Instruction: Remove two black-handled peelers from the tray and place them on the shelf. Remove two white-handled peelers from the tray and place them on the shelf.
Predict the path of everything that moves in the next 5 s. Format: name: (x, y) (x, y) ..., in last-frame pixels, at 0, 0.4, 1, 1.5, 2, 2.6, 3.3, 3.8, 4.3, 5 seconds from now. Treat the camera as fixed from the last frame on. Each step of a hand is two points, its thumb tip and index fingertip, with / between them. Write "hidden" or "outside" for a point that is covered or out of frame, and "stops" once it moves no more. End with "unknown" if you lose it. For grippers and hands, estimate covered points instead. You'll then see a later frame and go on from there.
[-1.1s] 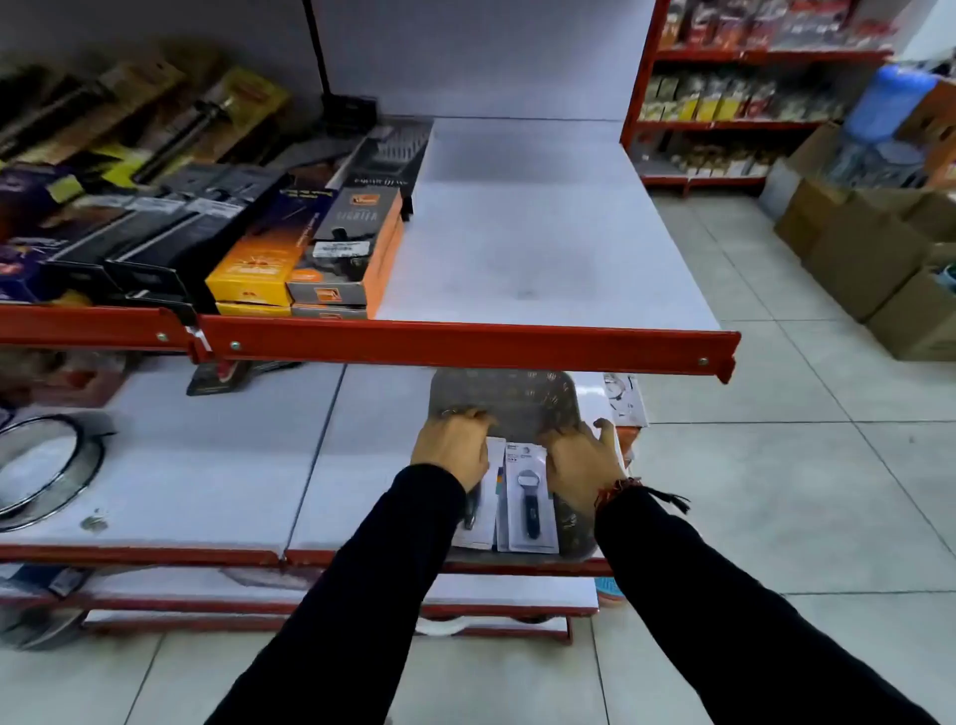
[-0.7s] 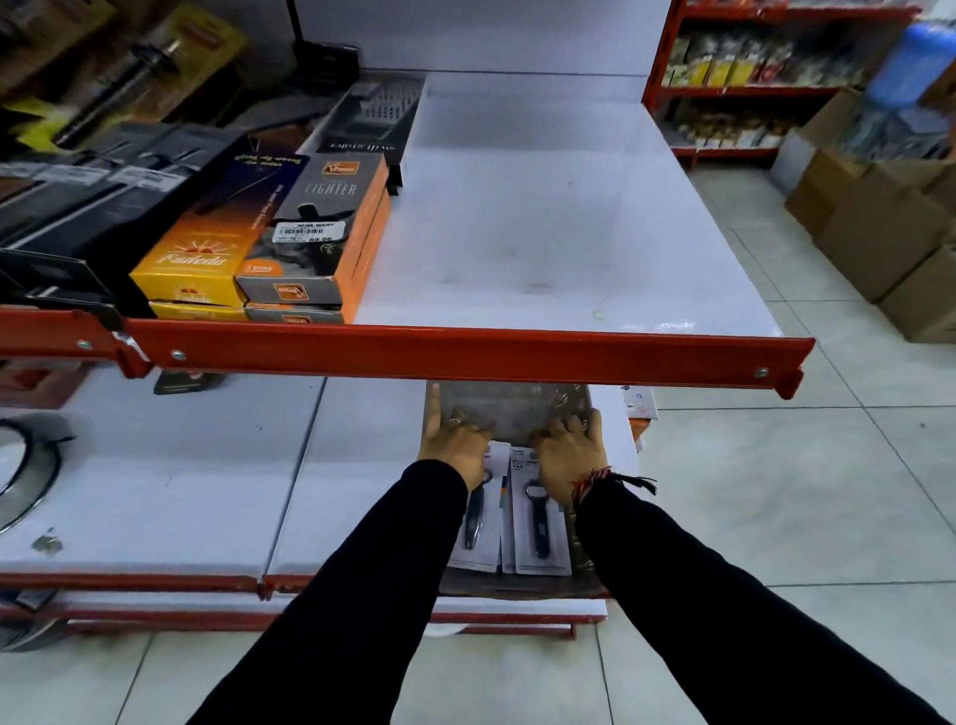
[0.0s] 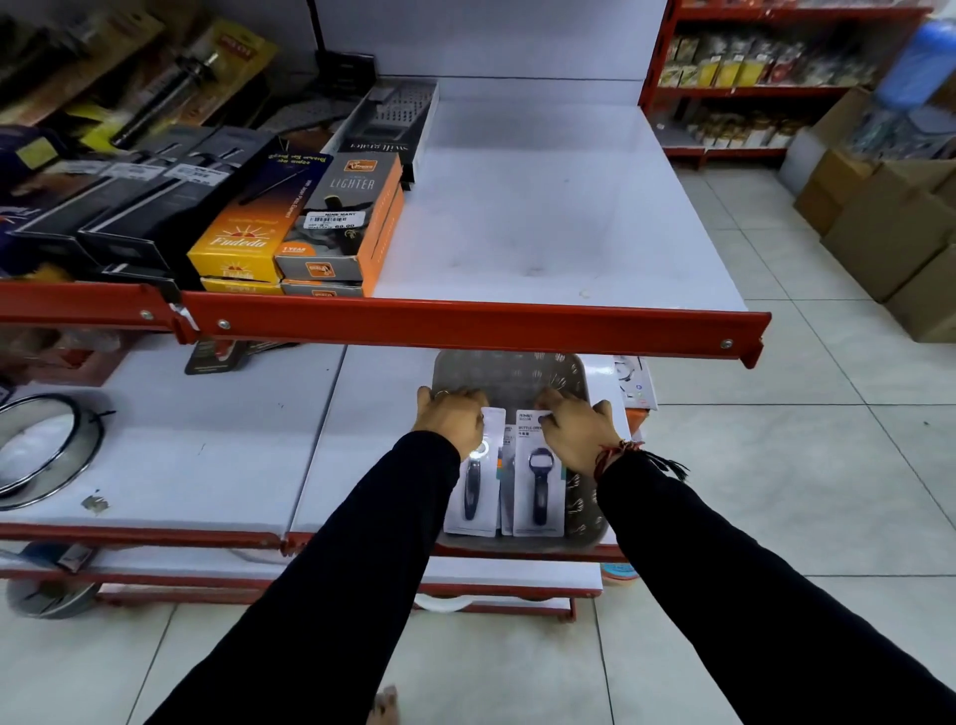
black-handled peeler in card pack: (474, 475) (477, 483) (496, 330) (446, 216) (455, 267) (453, 259) (449, 248) stops
black-handled peeler in card pack: (539, 475) (572, 487) (664, 335) (538, 207) (531, 266) stops
white-handled peeler in card pack: hidden hidden (482, 478) (482, 478) (482, 478) (482, 478) (482, 478) (484, 483) (482, 472) (498, 502)
white-handled peeler in card pack: hidden (525, 482) (525, 482) (525, 482) (525, 482) (525, 482) (525, 482) (525, 482) (535, 475) (644, 506)
left hand: (467, 414)/(476, 408) (456, 413)/(476, 405) (458, 148)/(481, 147) (426, 109)/(448, 107) (452, 209)/(453, 206) (487, 219)/(501, 199) (468, 430)/(475, 415) (476, 437)/(477, 414) (468, 417)/(475, 402) (489, 394)/(512, 389)
right hand: (548, 419)/(539, 407) (576, 422)/(562, 402) (694, 159)/(660, 136) (555, 104)/(539, 103) (542, 203)/(527, 208) (628, 244)/(581, 232) (540, 436)/(526, 423) (530, 432)/(529, 417) (547, 412)/(534, 407) (672, 407)/(634, 387)

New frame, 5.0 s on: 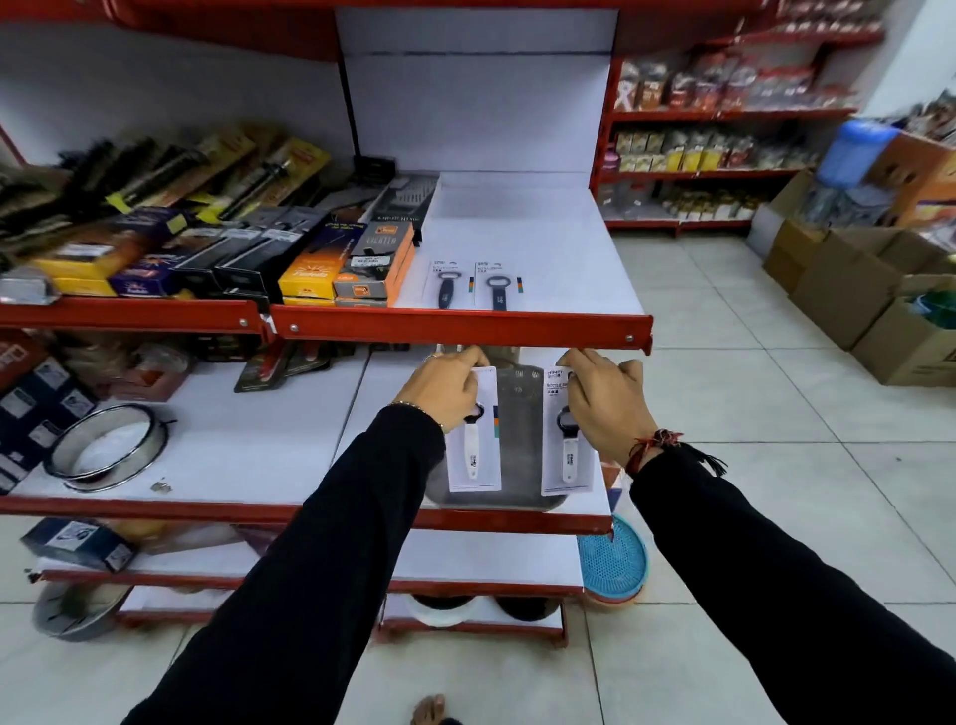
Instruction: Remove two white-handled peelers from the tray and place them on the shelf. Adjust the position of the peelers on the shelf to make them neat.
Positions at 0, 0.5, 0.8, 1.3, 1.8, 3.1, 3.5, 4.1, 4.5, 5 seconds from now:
white-handled peeler in card pack: (472, 432) (548, 265) (556, 231) (558, 285) (556, 290) (552, 292) (557, 294) (541, 292) stops
white-handled peeler in card pack: (568, 435) (645, 262) (632, 230) (611, 287) (606, 297) (604, 293) (605, 289) (597, 287) stops
left hand: (468, 367)/(484, 367) (533, 185)/(552, 179) (550, 171)/(566, 169) (550, 251)/(560, 248) (533, 248)/(544, 249) (472, 283)/(474, 244) (577, 309)/(567, 275) (556, 310)/(552, 281) stops
right hand: (584, 372)/(563, 364) (677, 178)/(649, 184) (653, 165)/(636, 174) (613, 235)/(601, 236) (600, 256)/(590, 256) (520, 266)/(524, 246) (612, 306)/(606, 279) (604, 306)/(596, 279) stops

